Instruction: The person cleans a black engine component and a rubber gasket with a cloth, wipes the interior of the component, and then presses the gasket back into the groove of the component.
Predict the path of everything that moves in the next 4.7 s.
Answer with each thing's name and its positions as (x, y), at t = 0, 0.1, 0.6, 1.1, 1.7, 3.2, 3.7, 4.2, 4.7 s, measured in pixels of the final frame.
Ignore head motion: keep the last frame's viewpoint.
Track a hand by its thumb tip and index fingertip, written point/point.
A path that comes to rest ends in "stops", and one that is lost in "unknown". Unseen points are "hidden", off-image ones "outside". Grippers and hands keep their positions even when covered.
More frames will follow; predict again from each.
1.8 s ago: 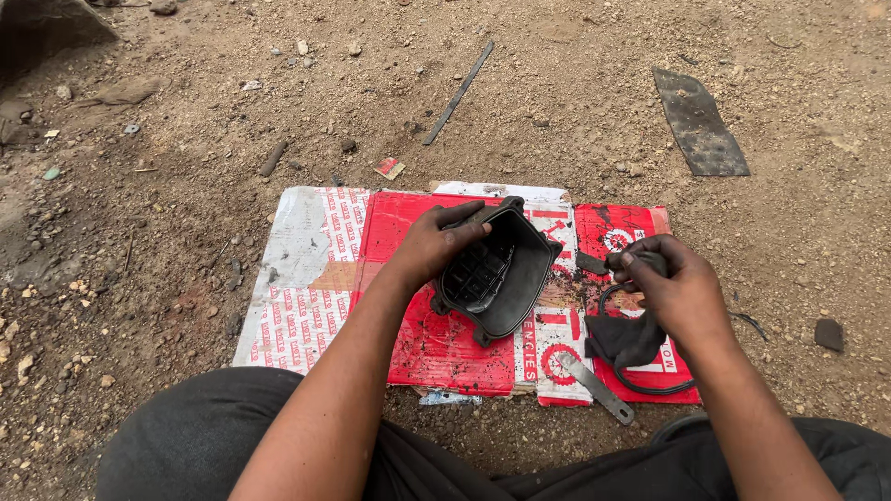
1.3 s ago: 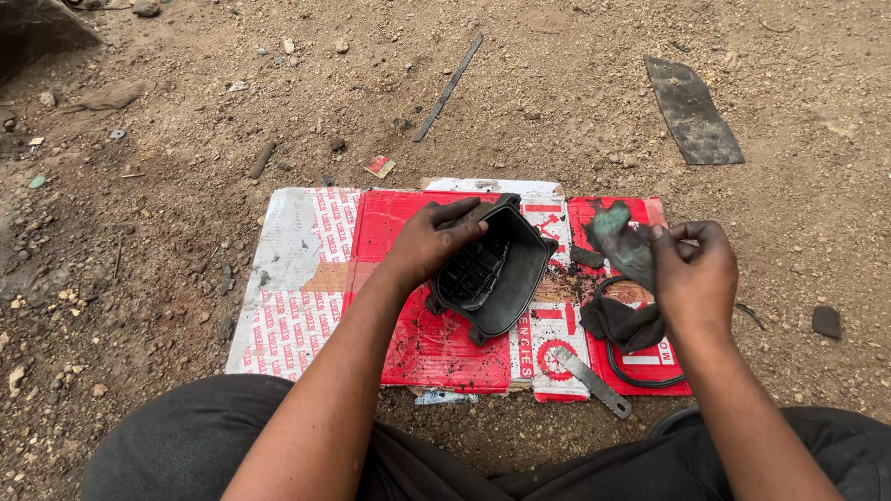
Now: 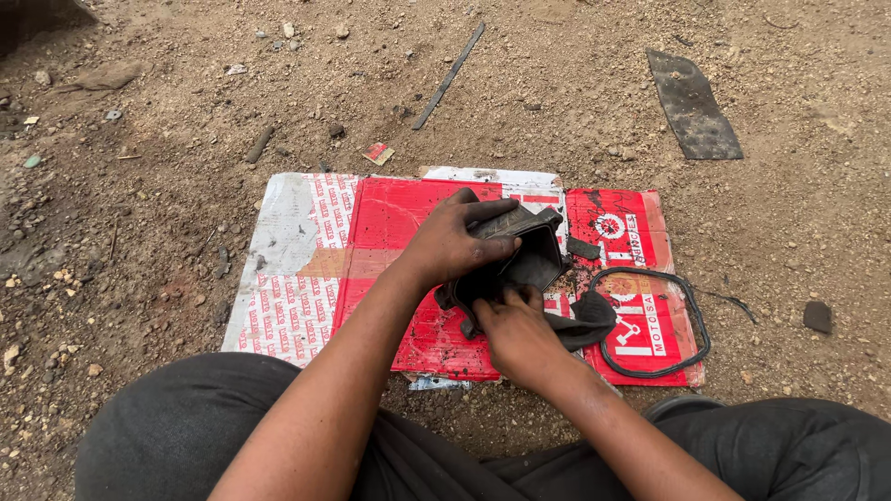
black engine cover: (512, 262) (511, 264) (530, 272) (526, 263) (532, 256) (471, 241) (471, 241) (471, 241) (479, 239)
dark cleaning cloth: (578, 320) (590, 316) (574, 318) (593, 291) (532, 327) (588, 284) (582, 261) (576, 267) (496, 324)
left hand: (516, 249)/(512, 202) (515, 252)/(510, 205) (540, 283)/(544, 224) (535, 251)/(526, 201) (537, 267)/(536, 209) (579, 285)/(575, 272) (570, 261)/(561, 264) (577, 338)/(576, 328) (448, 205)/(444, 196)
right hand: (504, 336)/(486, 312) (517, 326)/(498, 304) (498, 338)/(481, 326) (558, 322)/(557, 311) (546, 319)/(543, 310) (604, 270)/(600, 263) (595, 256)/(576, 240) (580, 256)/(567, 251) (468, 255)/(477, 237)

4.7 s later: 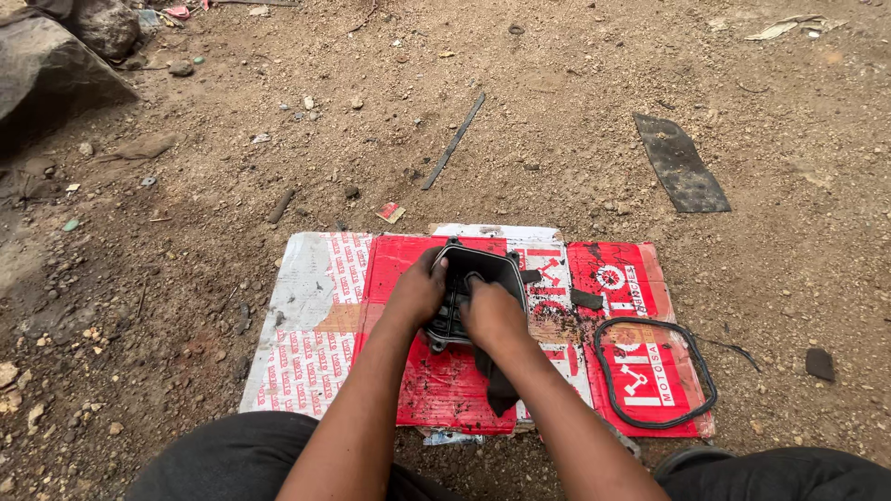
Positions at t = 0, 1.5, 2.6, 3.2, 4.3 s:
black engine cover: (476, 289) (475, 291) (468, 302) (468, 299) (493, 280)
dark cleaning cloth: (496, 373) (500, 365) (587, 339) (575, 337) (540, 359)
left hand: (446, 257)/(441, 247) (438, 260)/(436, 246) (432, 263)/(431, 250) (430, 276)/(436, 269) (489, 252)/(476, 219)
right hand: (466, 304)/(474, 286) (450, 294)/(449, 284) (592, 260)/(579, 266) (610, 297)/(585, 291) (495, 377)/(500, 361)

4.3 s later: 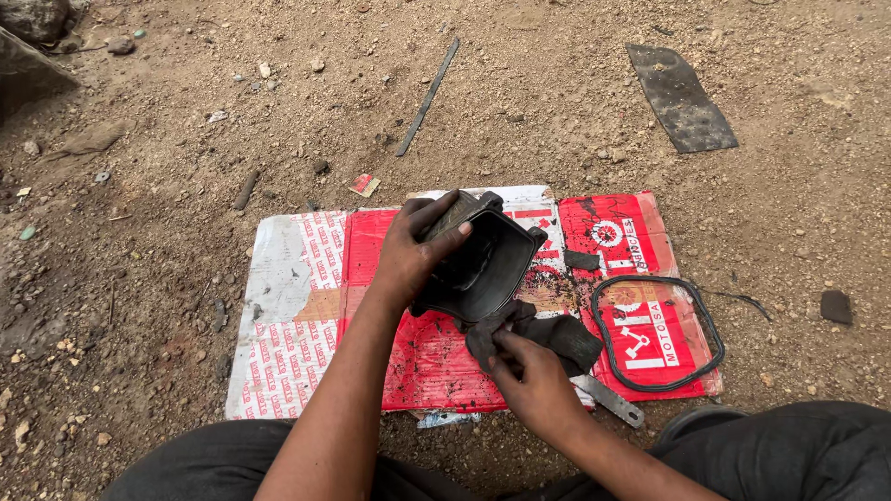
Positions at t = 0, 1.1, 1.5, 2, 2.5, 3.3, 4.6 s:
black engine cover: (477, 262) (493, 262) (491, 265) (504, 268) (492, 266) (506, 268) (513, 269)
dark cleaning cloth: (536, 338) (550, 330) (562, 332) (558, 334) (566, 339) (563, 285) (498, 335)
left hand: (470, 232)/(457, 196) (493, 256)/(483, 207) (493, 259)/(486, 205) (516, 272)/(509, 216) (493, 259)/(480, 203) (517, 269)/(507, 207) (522, 281)/(517, 217)
right hand: (490, 361)/(495, 342) (456, 324)/(456, 319) (487, 327)/(473, 301) (476, 334)/(473, 304) (493, 339)/(487, 304) (545, 326)/(535, 285) (478, 352)/(470, 315)

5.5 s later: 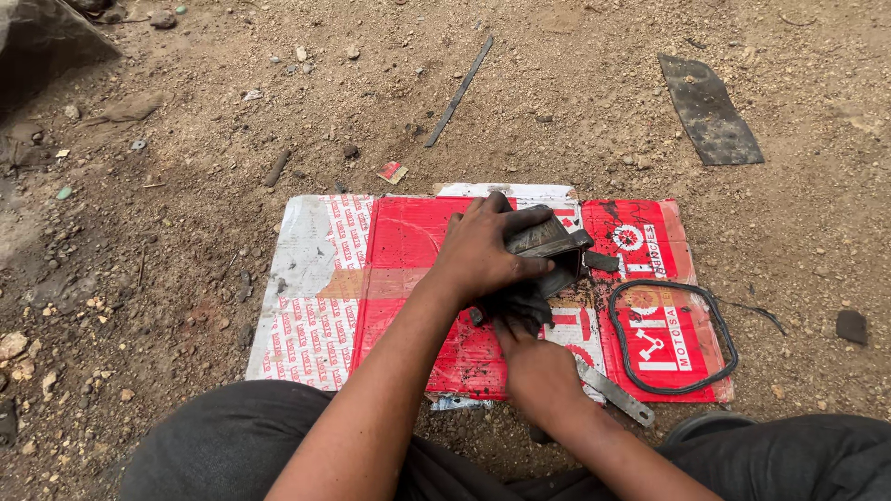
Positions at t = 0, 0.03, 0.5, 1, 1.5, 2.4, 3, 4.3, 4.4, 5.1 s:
black engine cover: (539, 262) (538, 260) (534, 267) (534, 265) (534, 263) (536, 272) (459, 266) (375, 278) stops
dark cleaning cloth: (522, 306) (525, 304) (509, 327) (509, 387) (519, 381) (510, 370) (561, 356) (872, 303) (879, 275) (655, 324)
black rubber gasket loop: (672, 337) (672, 337) (672, 337) (672, 337) (672, 337) (672, 337) (672, 337) (698, 319) (669, 299) (598, 302)
left hand: (547, 273)/(544, 213) (546, 274)/(544, 213) (542, 279)/(541, 217) (542, 275)/(540, 215) (548, 273)/(540, 218) (545, 283)/(552, 224) (425, 242)/(409, 238) (669, 275)/(667, 267) (689, 265)/(684, 262) (638, 264)/(642, 256)
right hand: (513, 356)/(503, 316) (520, 348)/(512, 313) (502, 359)/(498, 324) (503, 350)/(496, 320) (511, 326)/(509, 316) (529, 301)/(532, 299) (605, 315)/(600, 297) outside outside (645, 277)/(633, 270)

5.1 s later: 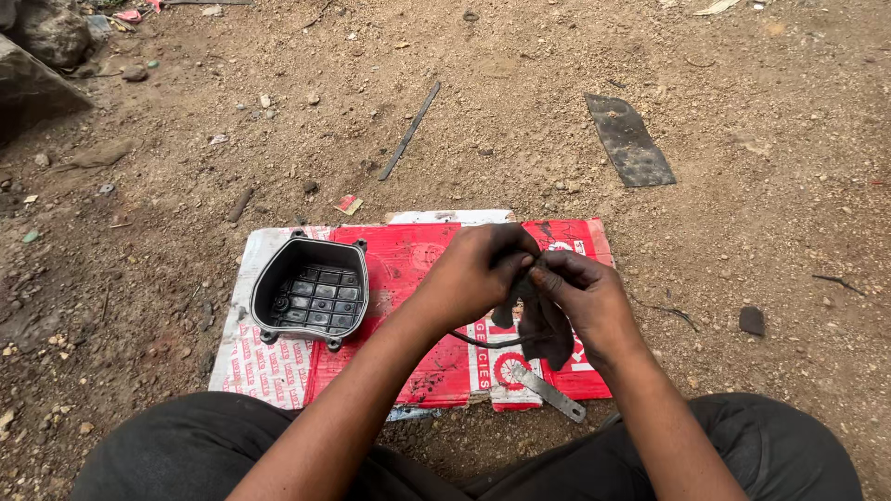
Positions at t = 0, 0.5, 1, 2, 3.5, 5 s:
dark cleaning cloth: (540, 313) (517, 316) (516, 300) (568, 329) stops
black rubber gasket loop: (501, 299) (474, 286) (477, 260) (486, 278) (450, 238) (507, 292)
left hand: (523, 261)/(528, 254) (481, 217)/(482, 213) (468, 222)/(474, 215) (492, 258)/(498, 255) (430, 193)/(433, 197) (494, 238)/(480, 251)
right hand: (539, 275)/(531, 269) (533, 291)/(522, 290) (551, 294)/(544, 278) (513, 272)/(519, 261) (564, 259)/(554, 261) (568, 260)/(559, 256)

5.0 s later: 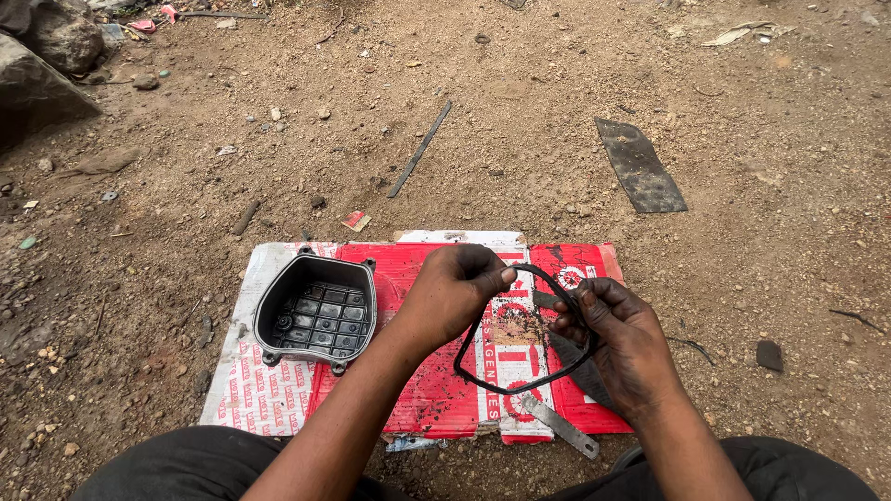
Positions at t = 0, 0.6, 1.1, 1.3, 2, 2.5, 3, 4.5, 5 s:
black engine cover: (316, 309) (316, 309) (316, 309) (323, 325) (407, 358) (417, 337) stops
dark cleaning cloth: (588, 369) (594, 375) (608, 376) stops
black rubber gasket loop: (525, 328) (491, 299) (375, 326) (442, 350) (569, 343) (524, 361) (425, 336) (415, 328) (439, 301)
left hand: (515, 274)/(498, 285) (437, 217)/(438, 248) (377, 260)/(379, 280) (350, 265)/(336, 266) (434, 312)/(440, 309) (500, 297)/(501, 309) (373, 301)/(361, 303) (419, 251)/(415, 281) (415, 244)/(431, 262)
right hand: (589, 297)/(579, 292) (584, 348)/(586, 356) (455, 315)/(455, 279) (481, 286)/(467, 293) (626, 292)/(619, 298) (552, 287)/(543, 295) (448, 292)/(452, 291) (437, 270)/(445, 266) (491, 250)/(484, 236)

